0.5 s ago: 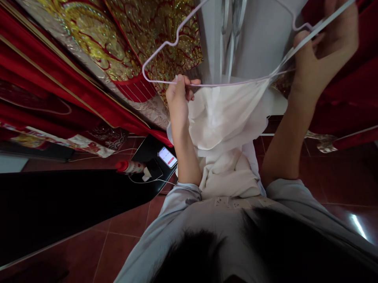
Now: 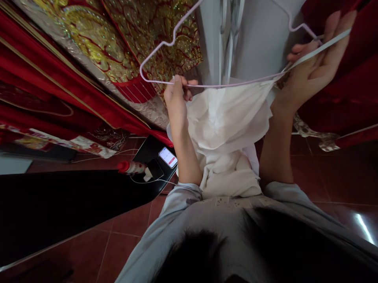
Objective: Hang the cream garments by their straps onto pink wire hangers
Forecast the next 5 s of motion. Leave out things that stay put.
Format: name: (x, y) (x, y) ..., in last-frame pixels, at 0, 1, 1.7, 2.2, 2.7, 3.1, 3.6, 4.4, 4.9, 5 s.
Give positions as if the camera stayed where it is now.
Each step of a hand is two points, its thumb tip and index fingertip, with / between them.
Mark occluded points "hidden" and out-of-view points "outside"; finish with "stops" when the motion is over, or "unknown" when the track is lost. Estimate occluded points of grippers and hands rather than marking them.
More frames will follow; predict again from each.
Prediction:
cream strappy garment: (226, 135) (221, 140) (220, 140) (220, 140) (220, 142) (223, 142) (231, 138) (225, 140) (220, 142) (220, 142)
left hand: (163, 63)/(182, 86) (161, 82)/(172, 85) (159, 63)/(156, 67) (176, 65)/(170, 59) (134, 50)/(152, 58) (178, 74)/(178, 76) (174, 77)/(176, 76) (175, 75)/(175, 72) (181, 82)/(184, 86) (179, 83)/(184, 87)
right hand: (308, 48)/(330, 8) (235, 86)/(236, 73) (237, 85)/(238, 76) (236, 84)/(235, 83) (237, 80)/(236, 89) (236, 80)/(235, 87) (325, 32)/(332, 23) unknown

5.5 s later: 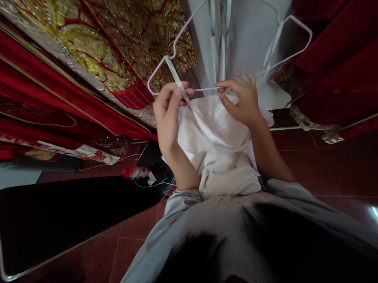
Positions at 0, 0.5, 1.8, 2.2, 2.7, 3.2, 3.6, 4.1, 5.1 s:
cream strappy garment: (219, 141) (216, 140) (224, 140) (224, 138) (225, 134) (225, 136) (224, 136) (228, 133) (219, 141)
left hand: (179, 83)/(188, 86) (141, 88)/(129, 74) (180, 81)/(183, 80) (181, 77)/(181, 81) (182, 79)/(184, 81) (179, 79)/(181, 80) (181, 79)/(184, 80) (181, 76)/(183, 81) (152, 96)/(153, 88)
right hand: (218, 96)/(213, 90) (219, 98)/(213, 90) (273, 48)/(267, 51) (254, 52)/(255, 17) (288, 18)/outside (249, 55)/(249, 29) (262, 45)/(264, 14) outside (242, 76)/(233, 78)

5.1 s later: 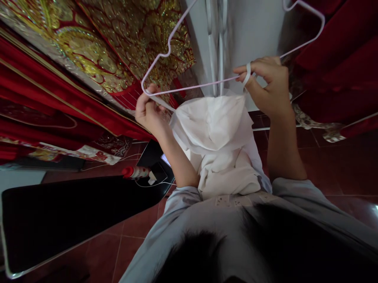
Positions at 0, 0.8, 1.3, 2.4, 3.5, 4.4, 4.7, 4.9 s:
pink wire hanger: (228, 79) (241, 76) (238, 73) (228, 80) (228, 82) (205, 86) (210, 85) (215, 83)
cream strappy garment: (217, 141) (221, 141) (224, 140) (225, 138) (215, 138) (218, 139) (221, 134) (223, 139)
left hand: (150, 97)/(150, 89) (178, 58)/(171, 71) (172, 79)/(182, 82) (169, 79)/(177, 81) (138, 87)/(129, 70) (163, 78)/(179, 88) (168, 76)/(182, 89) (172, 76)/(183, 89)
right hand: (239, 75)/(230, 77) (246, 69)/(235, 73) (279, 48)/(277, 23) (263, 44)/(252, 34) (229, 93)/(222, 85) (261, 62)/(246, 41) (303, 35)/outside (322, 52)/(315, 38)

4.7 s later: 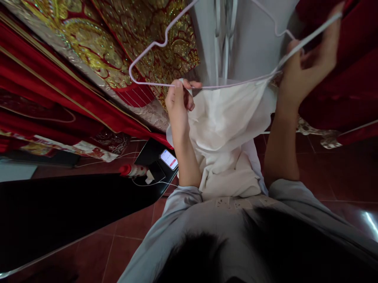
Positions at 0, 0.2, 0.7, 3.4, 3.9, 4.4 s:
pink wire hanger: (216, 86) (221, 84) (226, 82) (228, 85) stops
cream strappy garment: (223, 135) (226, 141) (222, 144) (229, 140) (225, 142) (221, 141)
left hand: (175, 75)/(188, 89) (179, 75)/(188, 88) (169, 86)/(174, 81) (146, 80)/(164, 86) (156, 84)/(169, 84) (151, 76)/(169, 80)
right hand: (308, 44)/(344, 7) (327, 61)/(320, 47) (260, 70)/(249, 68) (274, 53)/(283, 27) (223, 101)/(219, 90) (227, 95)/(221, 87)

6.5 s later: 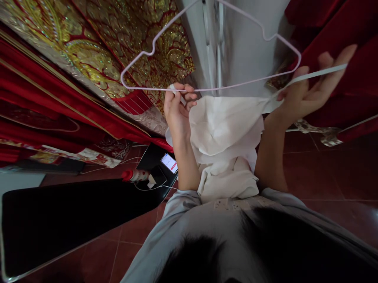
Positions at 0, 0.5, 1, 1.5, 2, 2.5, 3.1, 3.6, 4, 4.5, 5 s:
pink wire hanger: (210, 89) (217, 88) (224, 88) (221, 92) (221, 89) (220, 90) (211, 93) (210, 91) (209, 92) (200, 91) (204, 89)
cream strappy garment: (223, 143) (219, 146) (212, 145) (213, 146) (218, 146) (227, 138) (217, 145) (214, 143) (214, 143) (212, 145) (218, 143)
left hand: (176, 87)/(180, 88) (172, 97)/(177, 84) (152, 79)/(141, 69) (173, 75)/(159, 71) (167, 88)/(171, 86) (166, 83)/(172, 87) (172, 91)/(169, 88) (141, 71)/(154, 69) (107, 93)/(103, 63) (160, 87)/(172, 88) (160, 82)/(175, 94)

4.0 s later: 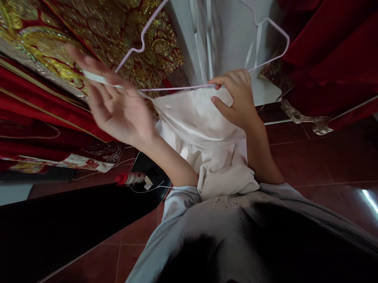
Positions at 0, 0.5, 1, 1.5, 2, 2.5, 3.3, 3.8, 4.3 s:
pink wire hanger: (201, 86) (190, 84) (195, 82) (201, 81) (203, 81) (204, 82) (202, 81) (212, 80) (215, 80)
cream strappy garment: (209, 140) (208, 142) (213, 140) (214, 141) (218, 133) (219, 134) (212, 143) (206, 140) (210, 141)
left hand: (82, 92)/(69, 54) (145, 82)/(159, 82) (144, 76)/(163, 89) (140, 76)/(161, 90) (147, 78)/(166, 90) (149, 80)/(166, 92) (148, 97)/(146, 82) (121, 85)/(109, 69) unknown
right hand: (211, 98)/(204, 88) (209, 100)/(202, 84) (241, 77)/(250, 66) (240, 78)/(241, 86) (254, 29)/outside unknown

